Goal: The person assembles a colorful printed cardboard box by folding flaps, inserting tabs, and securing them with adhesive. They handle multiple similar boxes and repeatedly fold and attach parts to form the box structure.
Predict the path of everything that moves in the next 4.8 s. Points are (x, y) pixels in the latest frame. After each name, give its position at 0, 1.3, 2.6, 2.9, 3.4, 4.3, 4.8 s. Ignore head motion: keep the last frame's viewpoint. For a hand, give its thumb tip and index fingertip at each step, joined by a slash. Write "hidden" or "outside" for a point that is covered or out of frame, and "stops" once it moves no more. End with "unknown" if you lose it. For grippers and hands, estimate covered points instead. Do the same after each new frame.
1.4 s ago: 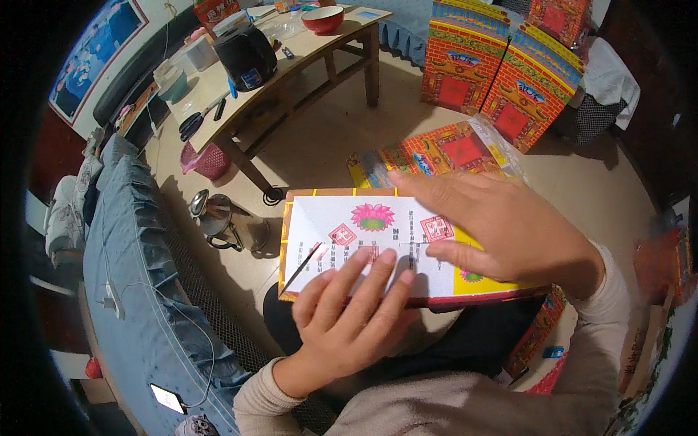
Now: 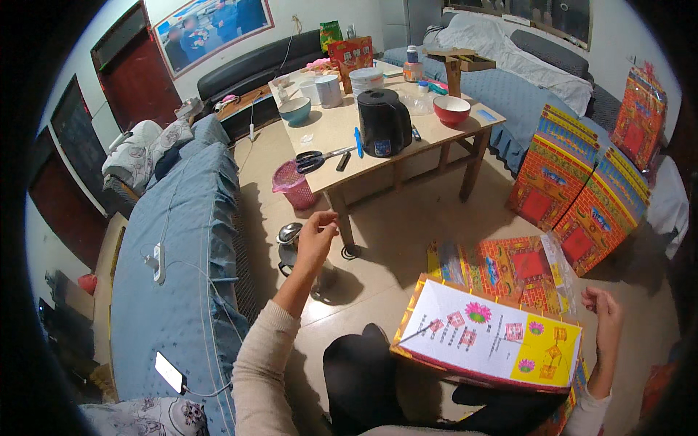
colorful printed cardboard box: (487, 336) (458, 329) (494, 328) (492, 330) (480, 330) (480, 320) (456, 332)
small blue tape dispenser: outside outside outside outside outside (525, 412) (516, 389)
left hand: (333, 223)/(335, 214) (337, 328)/(339, 324) (397, 328)/(391, 324) (370, 328)/(363, 324) (346, 325)/(340, 320) (342, 312)/(337, 303) (326, 321)/(321, 313)
right hand: (601, 293)/(588, 294) (549, 381)/(548, 373) outside outside outside (518, 418)/(515, 416) (502, 395)/(506, 395)

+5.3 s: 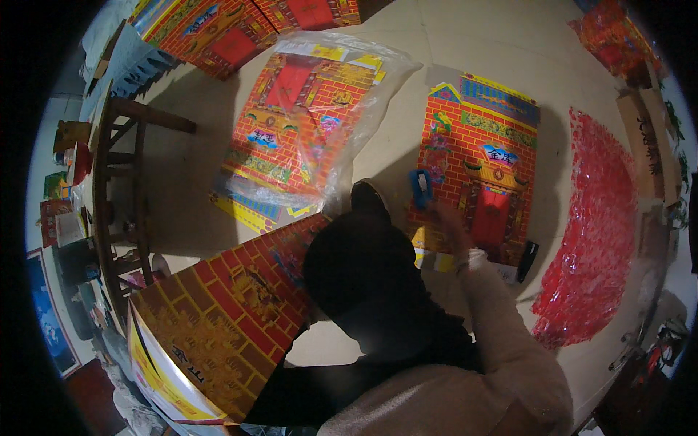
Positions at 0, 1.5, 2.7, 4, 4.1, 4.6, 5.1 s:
colorful printed cardboard box: (218, 327) (219, 317) (158, 387) (168, 364) (166, 366) (166, 366) (175, 363)
left hand: (220, 384)/(221, 378) (172, 426)/(159, 402) (170, 409)/(155, 394) (179, 405)/(173, 395) (179, 405)/(174, 396) (183, 406)/(176, 397) (186, 409)/(178, 399)
right hand: (430, 202)/(424, 205) (430, 179)/(427, 177) (144, 370)/(108, 364) (160, 318)/(134, 295) (157, 320)/(130, 293) (146, 313)/(110, 272) (150, 288)/(154, 259)

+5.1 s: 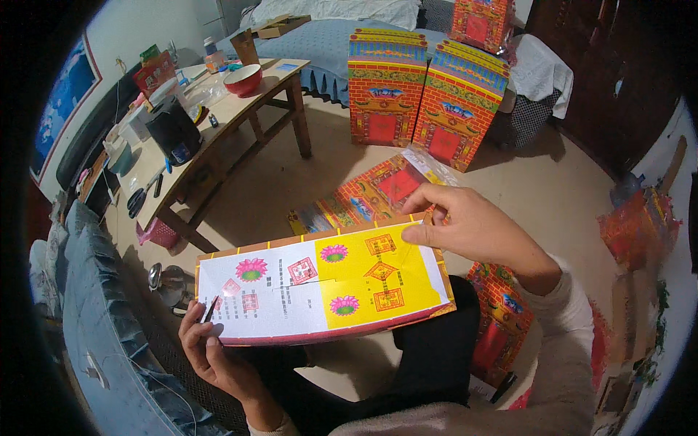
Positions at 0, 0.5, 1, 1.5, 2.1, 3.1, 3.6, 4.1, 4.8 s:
colorful printed cardboard box: (322, 283) (329, 282) (304, 288) (288, 291) (285, 292) (279, 294) (294, 298) (324, 288) (313, 300)
left hand: (209, 339)/(208, 323) (179, 314)/(180, 268) unknown
right hand: (413, 222)/(411, 212) (424, 213)/(408, 208) (475, 318)/(478, 316) (451, 312)/(445, 313) (453, 325)/(448, 329) (444, 322)/(445, 321) (469, 275)/(469, 263) (460, 295)/(457, 232) (437, 296)/(444, 244)

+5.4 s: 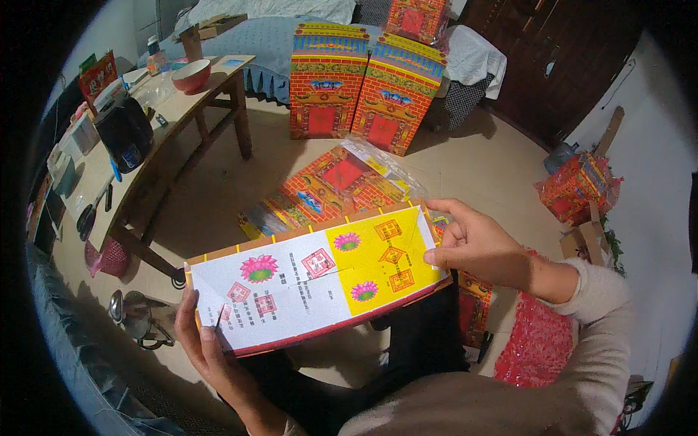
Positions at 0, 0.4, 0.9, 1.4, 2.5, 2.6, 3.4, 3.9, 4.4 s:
colorful printed cardboard box: (324, 278) (325, 282) (329, 286) (333, 292) (339, 301) (336, 302) (339, 291) (292, 310) (254, 330)
left hand: (202, 328)/(187, 294) (206, 327)/(193, 295) (208, 326)/(195, 293) (210, 324)/(197, 293) (208, 322)/(194, 287) (206, 320)/(193, 287) (207, 323)/(181, 282) (163, 322)/(164, 280) (123, 336)/(127, 301)
right hand: (429, 258)/(428, 214) (428, 259)/(432, 227) (430, 270)/(442, 265) (451, 277)/(452, 284) (470, 313)/(463, 306) (464, 302)/(460, 295) (435, 316)/(424, 276) (437, 270)/(432, 267) (405, 297)/(403, 296)

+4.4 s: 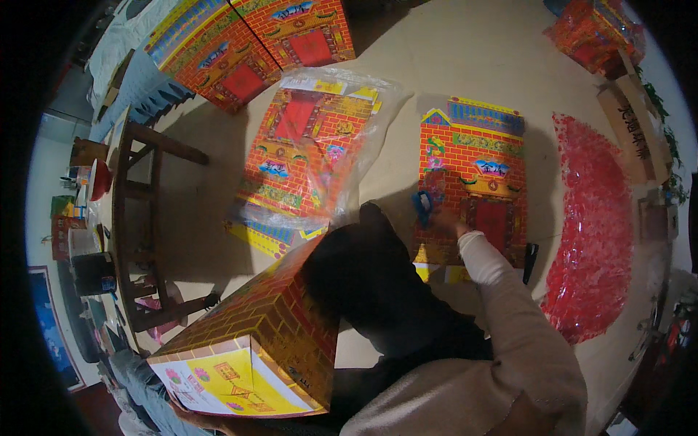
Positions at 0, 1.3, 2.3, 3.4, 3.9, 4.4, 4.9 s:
colorful printed cardboard box: (256, 347) (260, 356) (245, 333) (209, 375) stops
left hand: (170, 411)/(164, 384) (171, 406)/(171, 382) (179, 389)/(176, 363) (179, 387)/(178, 367) stops
right hand: (423, 220)/(422, 218) (433, 224)/(433, 224) (238, 352)/(242, 338) (237, 376)/(250, 368) (239, 372)/(249, 360) (243, 371)/(244, 346) (260, 364)/(249, 343)

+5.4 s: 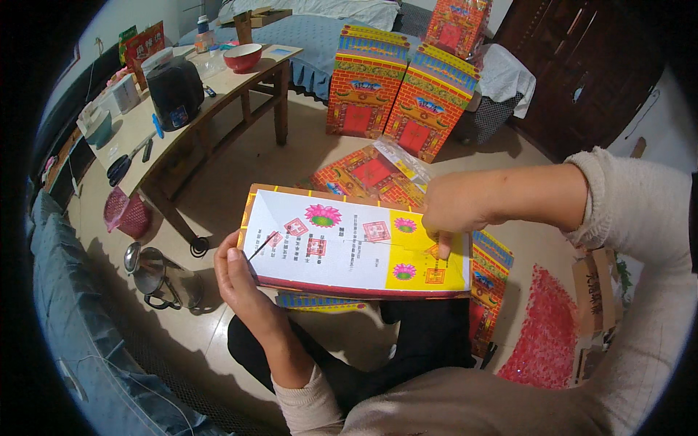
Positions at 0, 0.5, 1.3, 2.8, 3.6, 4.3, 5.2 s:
colorful printed cardboard box: (358, 242) (354, 245) (332, 266) (275, 302) (277, 304) (278, 306) (343, 251)
left hand: (227, 250)/(240, 234) (224, 252)/(236, 236) (191, 268)/(211, 238) (167, 252)/(167, 242) unknown
right hand: (445, 253)/(440, 236) (430, 232)/(450, 222) (459, 220)/(456, 228) (437, 301)/(429, 300) (430, 306)/(429, 309) (429, 305)/(426, 306) (464, 213)/(463, 215)

